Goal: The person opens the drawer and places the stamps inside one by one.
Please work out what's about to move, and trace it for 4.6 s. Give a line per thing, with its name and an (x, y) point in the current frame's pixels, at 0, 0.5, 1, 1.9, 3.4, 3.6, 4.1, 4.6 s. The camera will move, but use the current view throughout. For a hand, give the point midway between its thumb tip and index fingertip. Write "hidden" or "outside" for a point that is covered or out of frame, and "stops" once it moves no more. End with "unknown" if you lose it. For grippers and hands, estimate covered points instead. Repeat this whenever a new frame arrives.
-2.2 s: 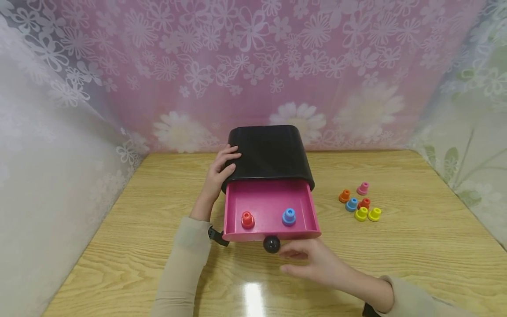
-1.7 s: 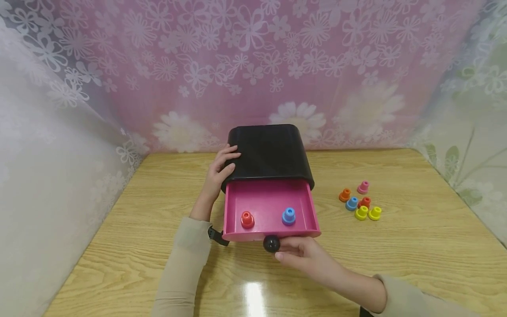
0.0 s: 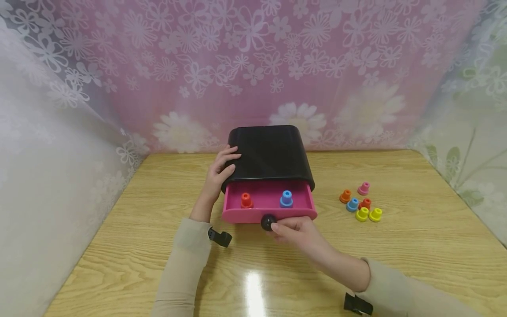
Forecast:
pink drawer with black knob: (269, 204) (268, 199) (268, 196) (268, 190) stops
right hand: (275, 226) (274, 217) (274, 211) (272, 200) (280, 208) (281, 213) (274, 214) (273, 213)

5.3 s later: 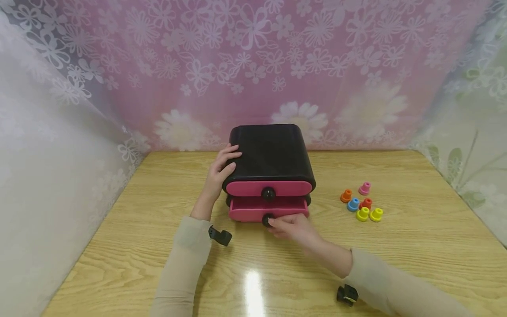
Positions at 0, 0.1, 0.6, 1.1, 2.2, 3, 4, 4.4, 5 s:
pink drawer with black knob: (269, 210) (269, 211) (269, 218) (269, 221) (269, 226) stops
right hand: (274, 223) (274, 226) (275, 240) (276, 246) (276, 260) (279, 278) (307, 238) (327, 221) (354, 207)

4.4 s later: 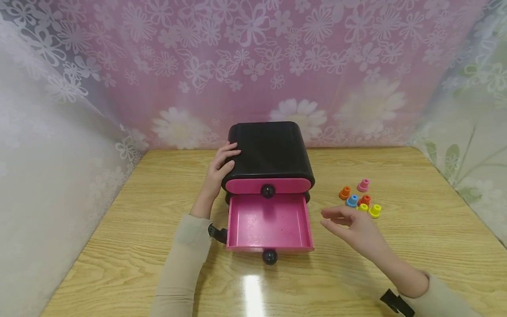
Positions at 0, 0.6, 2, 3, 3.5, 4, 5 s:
yellow stamp: (375, 210) (375, 210) (375, 210) (375, 211) (375, 204) (367, 202) (333, 205)
right hand: (326, 218) (352, 204) (381, 203) (379, 209) (379, 203) (373, 200) (339, 203)

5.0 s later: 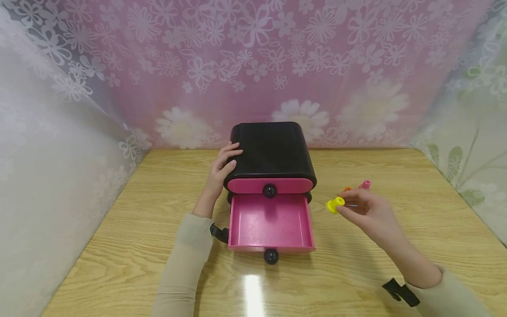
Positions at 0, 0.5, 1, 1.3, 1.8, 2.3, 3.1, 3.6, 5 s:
yellow stamp: (335, 205) (312, 210) (284, 216) (269, 221) (255, 223) (250, 227) (251, 231) stops
right hand: (341, 203) (318, 208) (290, 216) (274, 220) (259, 224) (255, 227) (255, 230) (255, 232) (308, 211)

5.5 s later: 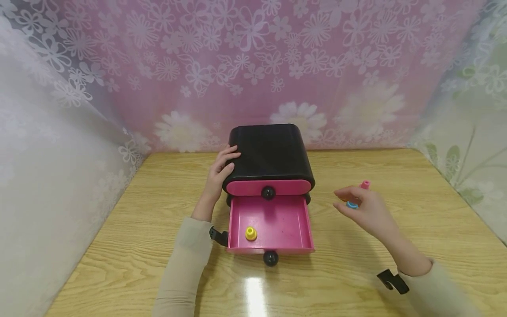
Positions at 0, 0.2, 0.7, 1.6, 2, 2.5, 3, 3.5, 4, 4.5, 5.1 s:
red stamp: (365, 202) (365, 202) (365, 202) (365, 202) (365, 200) (365, 200) (365, 200) (363, 192) (352, 195) (333, 204) (302, 212)
right hand: (339, 200) (351, 195) (367, 190) (371, 194) (370, 199) (369, 200) (370, 201) (371, 190) (360, 194) (341, 203) (309, 211)

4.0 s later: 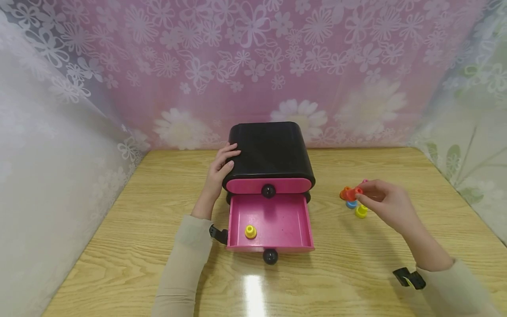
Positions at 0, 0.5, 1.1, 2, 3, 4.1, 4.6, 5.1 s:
red stamp: (353, 194) (333, 203) (302, 211) (277, 225) (273, 231) stops
right hand: (360, 193) (341, 202) (310, 210) (280, 222) (277, 231) (287, 221) (321, 198) (364, 176)

